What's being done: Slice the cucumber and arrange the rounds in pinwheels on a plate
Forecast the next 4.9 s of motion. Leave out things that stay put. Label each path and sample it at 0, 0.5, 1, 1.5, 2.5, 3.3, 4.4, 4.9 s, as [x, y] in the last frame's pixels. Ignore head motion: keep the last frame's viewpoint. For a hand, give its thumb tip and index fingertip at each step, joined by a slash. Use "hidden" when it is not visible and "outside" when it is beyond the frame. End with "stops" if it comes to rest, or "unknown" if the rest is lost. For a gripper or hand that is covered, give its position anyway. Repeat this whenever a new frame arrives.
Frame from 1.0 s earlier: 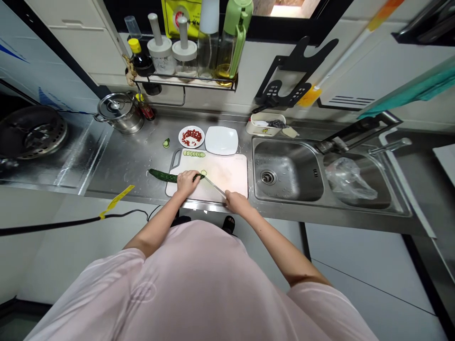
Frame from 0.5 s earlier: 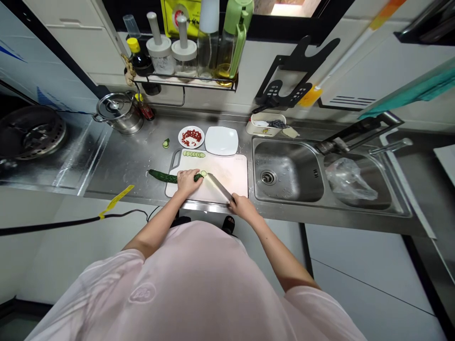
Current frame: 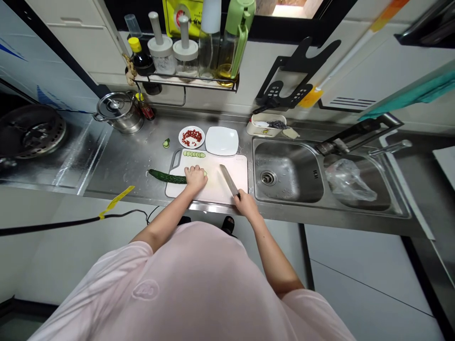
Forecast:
cucumber slice: [205, 173] [206, 173] [206, 168] [204, 156] stops
left hand: [205, 175]/[203, 173] [205, 175]/[204, 172] [206, 170]/[207, 169] [203, 157]/[204, 153] [205, 157]/[206, 156] [194, 176]/[193, 173] [190, 186]/[189, 176] [191, 185]/[190, 176]

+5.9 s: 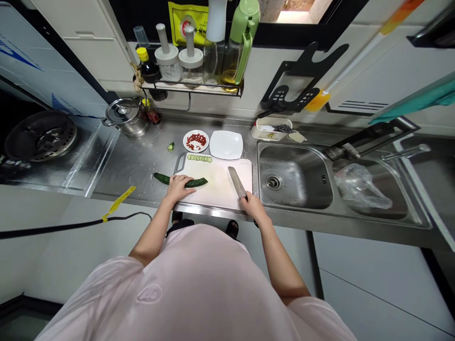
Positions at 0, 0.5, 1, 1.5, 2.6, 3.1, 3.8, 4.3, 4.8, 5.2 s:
kitchen knife: [239, 186] [239, 186] [246, 191] [245, 191] [245, 191] [245, 192] [245, 191] [232, 187] [213, 187] [213, 187]
long green cucumber: [180, 182] [180, 182] [179, 182] [162, 178] stops
cucumber slice: [210, 159] [210, 159] [210, 159] [210, 159] [210, 159] [210, 159] [210, 163] [200, 171] stops
left hand: [195, 190]/[195, 180] [195, 190]/[195, 180] [190, 188]/[193, 180] [174, 172]/[168, 165] [187, 166]/[184, 161] [210, 161]/[210, 157] [208, 163]/[210, 162] [197, 170]/[198, 168] stops
right hand: [244, 198]/[243, 198] [244, 198]/[243, 198] [244, 198]/[243, 198] [244, 199]/[245, 200] [244, 198]/[245, 199] [245, 199]/[244, 199] [245, 198]/[244, 199] [237, 198]/[237, 198] [222, 198]/[221, 196] [222, 198]/[221, 195]

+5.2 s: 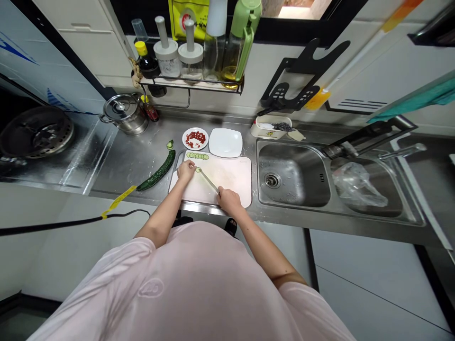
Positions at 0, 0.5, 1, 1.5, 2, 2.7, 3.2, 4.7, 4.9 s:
kitchen knife: [212, 185] [212, 182] [211, 181] [211, 180] [211, 181] [212, 182] [215, 187] [241, 184] [241, 185]
cucumber slice: [198, 170] [198, 170] [198, 170] [198, 169] [198, 170] [198, 170] [198, 170] [196, 166] [190, 163]
left hand: [195, 167]/[194, 166] [195, 167]/[194, 166] [195, 167]/[194, 166] [196, 167]/[194, 166] [195, 167]/[194, 166] [195, 167]/[194, 166] [194, 167]/[195, 166] [192, 166]/[193, 164] [187, 162]/[189, 160]
right hand: [222, 195]/[220, 193] [223, 193]/[220, 191] [222, 191]/[219, 189] [221, 190]/[218, 189] [221, 190]/[218, 189] [222, 191]/[219, 190] [227, 197]/[225, 196] [242, 192]/[244, 194] [242, 192]/[243, 194]

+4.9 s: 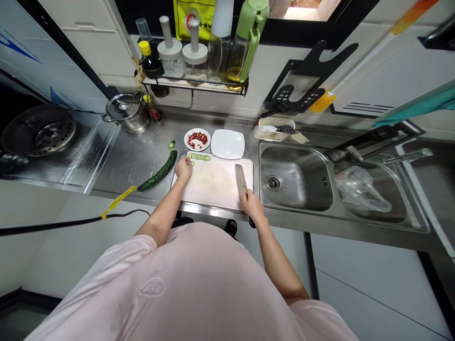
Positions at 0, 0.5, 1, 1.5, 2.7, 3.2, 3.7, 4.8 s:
kitchen knife: [242, 187] [242, 186] [242, 186] [242, 187] [221, 189] [218, 190] [217, 190] [214, 187]
cucumber slice: [208, 157] [208, 157] [208, 157] [207, 158] [204, 173] stops
left hand: [188, 163]/[190, 161] [187, 162]/[188, 160] [205, 161]/[206, 156] [206, 160]/[208, 156] [200, 171]/[201, 169] stops
right hand: [244, 194]/[245, 196] [244, 194]/[244, 196] [244, 194]/[244, 195] [244, 194]/[244, 195] [227, 199]/[228, 199] [224, 200]/[226, 200] [224, 203]/[224, 201] [222, 199]/[220, 196]

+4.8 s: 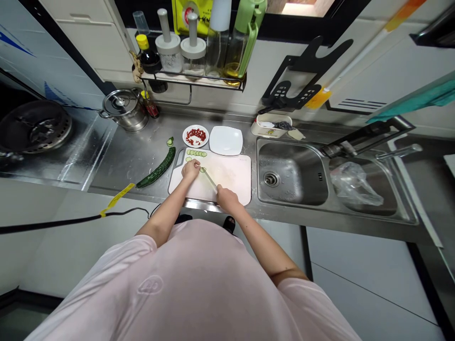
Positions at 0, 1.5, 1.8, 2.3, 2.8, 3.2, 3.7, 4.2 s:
kitchen knife: [213, 183] [215, 183] [224, 184] [240, 184] stops
cucumber slice: [203, 170] [203, 170] [203, 170] [203, 170] [190, 161] [189, 160] hidden hidden
left hand: [199, 167]/[199, 165] [199, 167]/[199, 165] [200, 168]/[202, 166] [203, 171]/[201, 169] [191, 163]/[190, 163] [186, 162]/[186, 161] [197, 159]/[197, 156] [204, 157]/[205, 153]
right hand: [221, 194]/[218, 191] [225, 195]/[222, 192] [229, 193]/[230, 193] [240, 192]/[241, 193] [243, 191]/[243, 192] stops

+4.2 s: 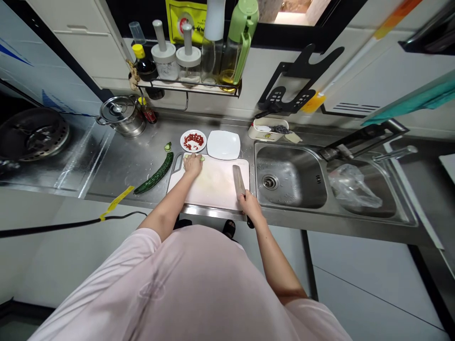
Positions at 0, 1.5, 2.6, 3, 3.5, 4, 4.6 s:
kitchen knife: [240, 187] [231, 188] [215, 192] [214, 190] stops
cucumber slice: [202, 159] [203, 173] stops
left hand: [201, 161]/[202, 158] [201, 174]/[201, 171] stops
right hand: [242, 195]/[242, 196] [234, 198]/[235, 198] [223, 204]/[222, 202] [222, 201]/[221, 199] stops

